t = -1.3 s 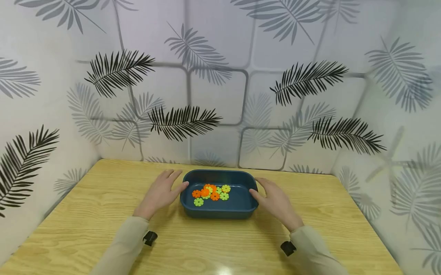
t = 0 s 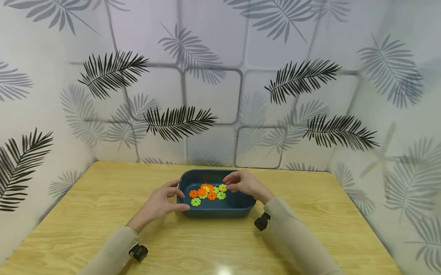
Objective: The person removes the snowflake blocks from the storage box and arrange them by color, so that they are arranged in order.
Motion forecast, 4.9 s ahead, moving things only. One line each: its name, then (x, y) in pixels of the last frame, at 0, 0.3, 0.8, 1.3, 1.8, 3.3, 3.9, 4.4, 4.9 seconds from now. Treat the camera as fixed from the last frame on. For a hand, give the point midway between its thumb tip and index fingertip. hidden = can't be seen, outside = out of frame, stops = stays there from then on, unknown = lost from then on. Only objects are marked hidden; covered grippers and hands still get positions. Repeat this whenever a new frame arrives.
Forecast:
yellow-green snowflake block: (221, 196) (221, 196) (221, 196) (222, 197) (222, 198) (226, 180) (248, 171) (256, 172) (259, 181)
left hand: (191, 197) (191, 200) (191, 201) (190, 200) (190, 201) (187, 183) stops
right hand: (226, 180) (224, 184) (223, 189) (223, 193) (222, 194) (225, 177) (246, 170) (254, 170) (257, 178)

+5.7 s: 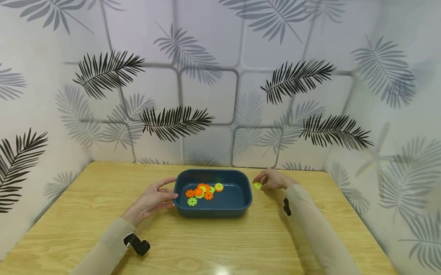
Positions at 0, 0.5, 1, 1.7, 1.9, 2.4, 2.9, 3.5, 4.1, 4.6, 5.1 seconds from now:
right hand: (256, 182) (253, 181) (252, 181) (250, 173) (244, 171) (229, 177) (223, 180) (220, 186) (218, 188) stops

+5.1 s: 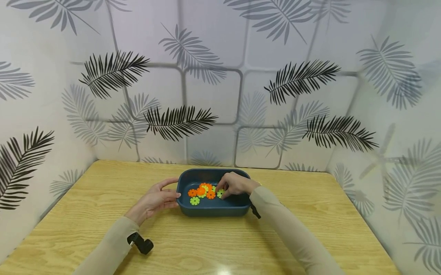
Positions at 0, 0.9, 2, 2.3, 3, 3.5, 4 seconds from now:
yellow-green snowflake block: (220, 194) (222, 193) (225, 186) (227, 184) (231, 182) (235, 179) (246, 174)
right hand: (219, 191) (221, 191) (224, 184) (226, 181) (231, 179) (234, 177) (244, 171)

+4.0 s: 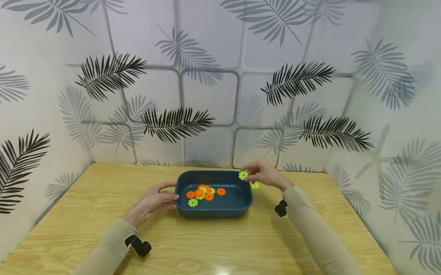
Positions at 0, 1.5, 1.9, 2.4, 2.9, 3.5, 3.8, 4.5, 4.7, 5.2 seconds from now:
yellow-green snowflake block: (243, 175) (266, 185) stops
right hand: (242, 172) (262, 181) (263, 182) (262, 182) (263, 180) (260, 179) (255, 177) (235, 177) (228, 182) (214, 192)

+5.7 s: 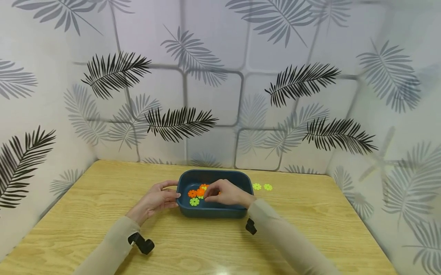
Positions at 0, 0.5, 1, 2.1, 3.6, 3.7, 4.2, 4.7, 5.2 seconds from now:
yellow-green snowflake block: (194, 202) (194, 202) (194, 201) (200, 200) (210, 192) (211, 191) (216, 186) (224, 184) (237, 180)
right hand: (207, 195) (201, 198) (197, 197) (200, 197) (211, 188) (211, 188) (216, 183) (224, 182) (236, 177)

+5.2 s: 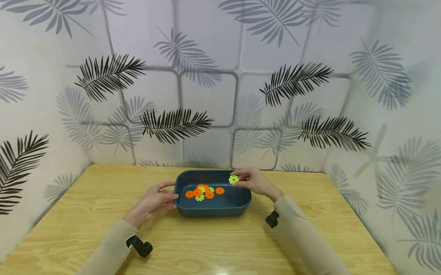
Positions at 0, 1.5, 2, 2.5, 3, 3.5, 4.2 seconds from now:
yellow-green snowflake block: (234, 180) (259, 174) (265, 178) (271, 182) (276, 185) stops
right hand: (232, 177) (255, 172) (261, 174) (267, 179) (272, 181) stops

